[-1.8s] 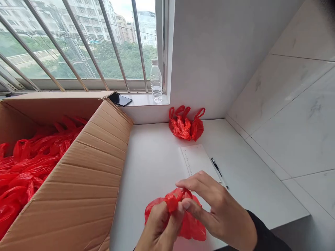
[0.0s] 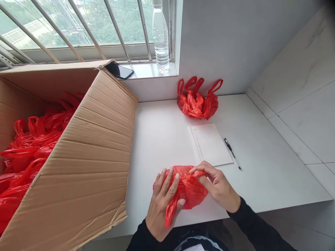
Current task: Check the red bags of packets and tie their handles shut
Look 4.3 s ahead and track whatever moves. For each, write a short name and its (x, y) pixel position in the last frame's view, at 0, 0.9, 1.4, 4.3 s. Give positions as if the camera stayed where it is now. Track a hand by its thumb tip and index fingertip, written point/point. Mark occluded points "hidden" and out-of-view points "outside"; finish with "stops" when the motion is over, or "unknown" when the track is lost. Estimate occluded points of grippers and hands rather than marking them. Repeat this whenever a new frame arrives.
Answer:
red plastic bag of packets: (182, 187) (182, 186) (179, 184) (11, 235)
left hand: (178, 198)/(177, 176) (167, 191)/(169, 173) (178, 192)/(181, 175) (58, 195)/(59, 190)
right hand: (196, 174)/(189, 171) (208, 162)/(199, 162) (189, 189)/(183, 171) unknown

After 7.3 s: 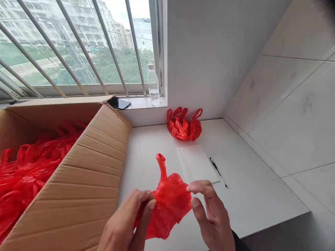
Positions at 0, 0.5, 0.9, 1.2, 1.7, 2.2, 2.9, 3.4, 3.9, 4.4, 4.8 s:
red plastic bag of packets: (166, 204) (182, 205) (182, 198) (181, 199) (178, 198) (173, 197) (181, 194) (172, 180) (174, 196) (177, 188) (181, 190)
left hand: (151, 202)/(150, 205) (173, 199)/(175, 194) (160, 202)/(161, 203) (169, 199)/(170, 197) (163, 199)/(159, 204) (145, 193)/(144, 195) (163, 197)/(163, 196) (154, 191)/(154, 194) (162, 183)/(160, 177) (162, 182)/(161, 197) (171, 198)/(177, 212)
right hand: (195, 198)/(188, 189) (194, 193)/(190, 194) (211, 181)/(207, 179) (196, 189)/(194, 188) (196, 204)/(187, 196) (202, 196)/(194, 176) (201, 198)/(199, 188) (197, 184)/(200, 188) (188, 174)/(196, 154) (193, 182)/(194, 175) (185, 178)/(185, 173)

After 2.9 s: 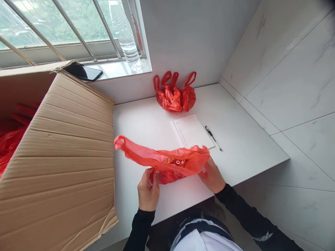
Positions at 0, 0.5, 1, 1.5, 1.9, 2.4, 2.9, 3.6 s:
red plastic bag of packets: (175, 165) (165, 154) (167, 170) (168, 165) (173, 165) (172, 176) (159, 181) (164, 182)
left hand: (158, 171)/(158, 170) (146, 168)/(148, 170) (153, 160)/(150, 155) (150, 161)/(151, 175) (162, 177)/(170, 187) (184, 180)/(187, 180) (154, 157)/(163, 156) (158, 174)/(159, 166)
right hand: (195, 165)/(192, 157) (191, 155)/(193, 157) (180, 147)/(188, 125) (185, 155)/(186, 148) (176, 152)/(176, 147) (163, 190)/(152, 175) (168, 173)/(166, 178) (164, 155)/(159, 155)

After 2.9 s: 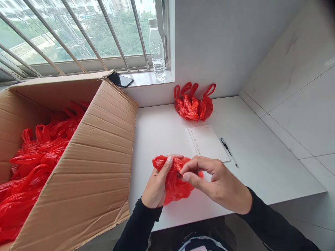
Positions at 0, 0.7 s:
left hand: (174, 158)/(181, 159) (174, 175)/(176, 168)
right hand: (187, 175)/(185, 179) (182, 159)/(176, 157)

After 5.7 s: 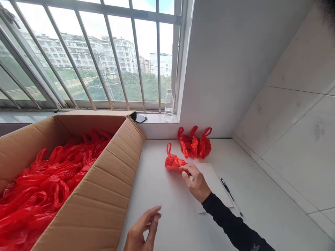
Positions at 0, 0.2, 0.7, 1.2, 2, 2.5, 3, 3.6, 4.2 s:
red plastic bag of packets: (175, 163) (179, 203) (190, 215) (192, 242) (194, 245) (196, 246) (196, 247) (192, 243) (196, 246)
left hand: (159, 218)/(161, 208) (165, 218)/(165, 202) (182, 225)/(186, 219) (186, 248)/(189, 234) (186, 248)/(185, 250) (188, 249)/(188, 249) (184, 249)/(182, 250) (173, 242)/(169, 230) (174, 237)/(166, 220)
right hand: (185, 173)/(180, 171) (201, 212)/(197, 203) (204, 236)/(201, 226) (213, 239)/(210, 240) (214, 239)/(213, 241) (212, 239)/(215, 247) (213, 239)/(217, 247) (224, 226)/(223, 232) (241, 243)/(237, 223)

